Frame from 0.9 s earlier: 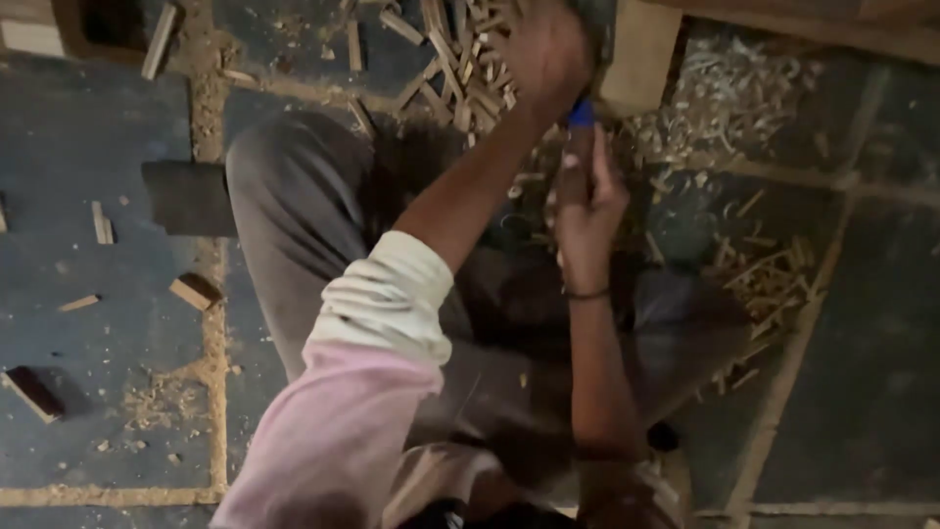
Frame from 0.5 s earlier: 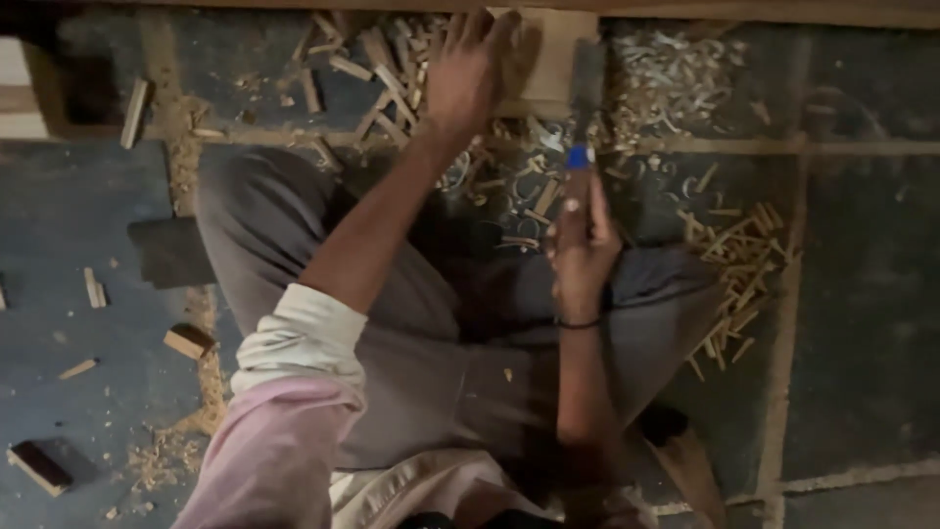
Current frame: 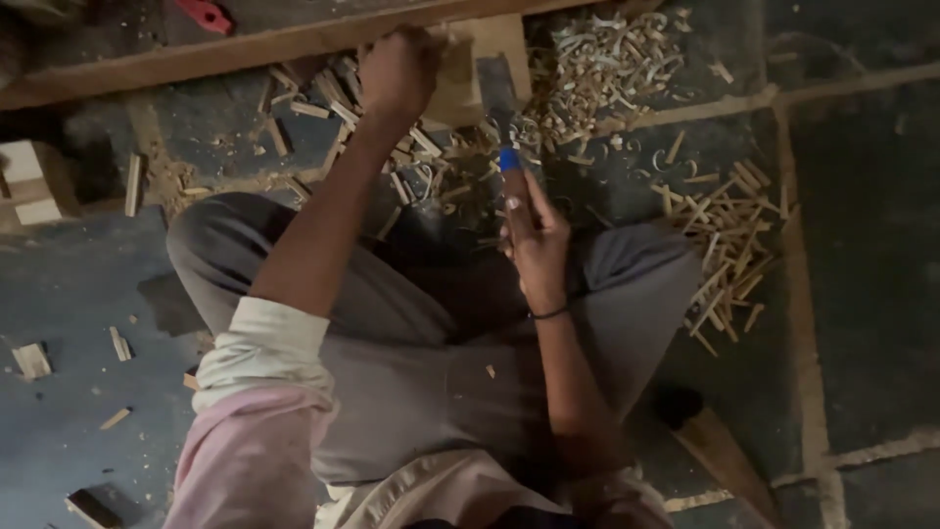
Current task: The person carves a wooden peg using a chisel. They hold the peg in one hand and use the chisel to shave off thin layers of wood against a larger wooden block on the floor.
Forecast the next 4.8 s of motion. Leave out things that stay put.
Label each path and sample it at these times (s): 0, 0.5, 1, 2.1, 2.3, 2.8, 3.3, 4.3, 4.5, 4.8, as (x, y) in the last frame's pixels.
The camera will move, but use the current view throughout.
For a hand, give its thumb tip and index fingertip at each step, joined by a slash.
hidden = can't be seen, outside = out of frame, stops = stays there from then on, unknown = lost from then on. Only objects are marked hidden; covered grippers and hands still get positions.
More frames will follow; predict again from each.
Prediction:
chisel with wooden handle and blue collar: (508, 157) (506, 160) (477, 164) (477, 124) (476, 144) (534, 135) (513, 141) (478, 158) stops
small wooden peg: (442, 35) (459, 34) hidden hidden hidden (452, 54) (453, 37) (459, 50) hidden hidden
left hand: (436, 54)/(440, 56) (449, 31)/(436, 41) (457, 28)/(425, 33) (454, 47)/(419, 27) (453, 61)/(415, 44) (444, 74)/(431, 66) (454, 38)/(433, 38) (440, 59)/(402, 49) (450, 62)/(409, 51) (449, 62)/(402, 51)
right hand: (513, 201)/(524, 170) (507, 203)/(520, 171) (485, 204)/(499, 167) (480, 168)/(491, 133) (475, 160)/(487, 124) (529, 177)/(549, 145) (514, 184)/(531, 150) (479, 197)/(493, 162) (476, 194)/(491, 160) (476, 190)/(485, 151)

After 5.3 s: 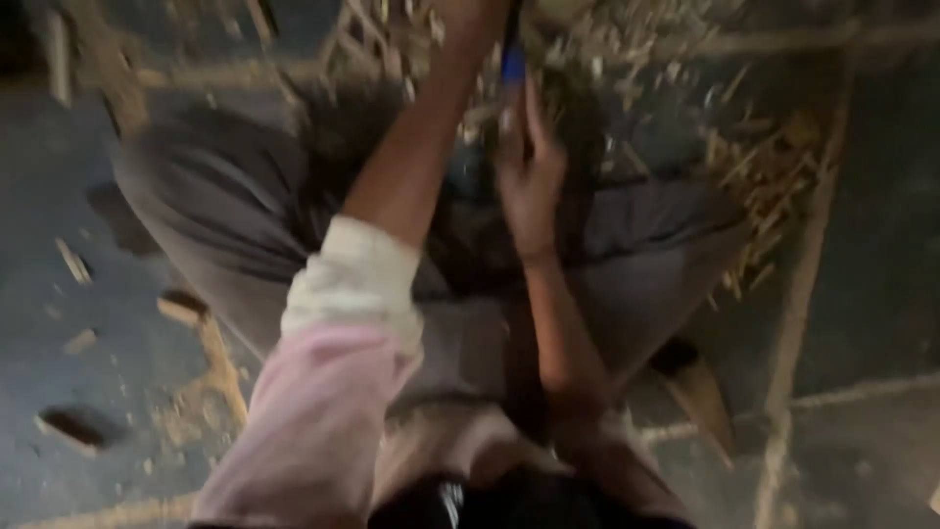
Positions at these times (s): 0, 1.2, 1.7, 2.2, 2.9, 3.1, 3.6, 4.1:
chisel with wooden handle and blue collar: (513, 66) (573, 107) (531, 128) (538, 111) (517, 115) (535, 92) (598, 117) (558, 131)
right hand: (512, 135)/(530, 93) (569, 160)/(588, 117) (532, 175)/(550, 133) (534, 151)/(552, 114) (517, 161)/(534, 126) (534, 139)/(551, 101) (593, 167)/(609, 132) (560, 180)/(572, 138)

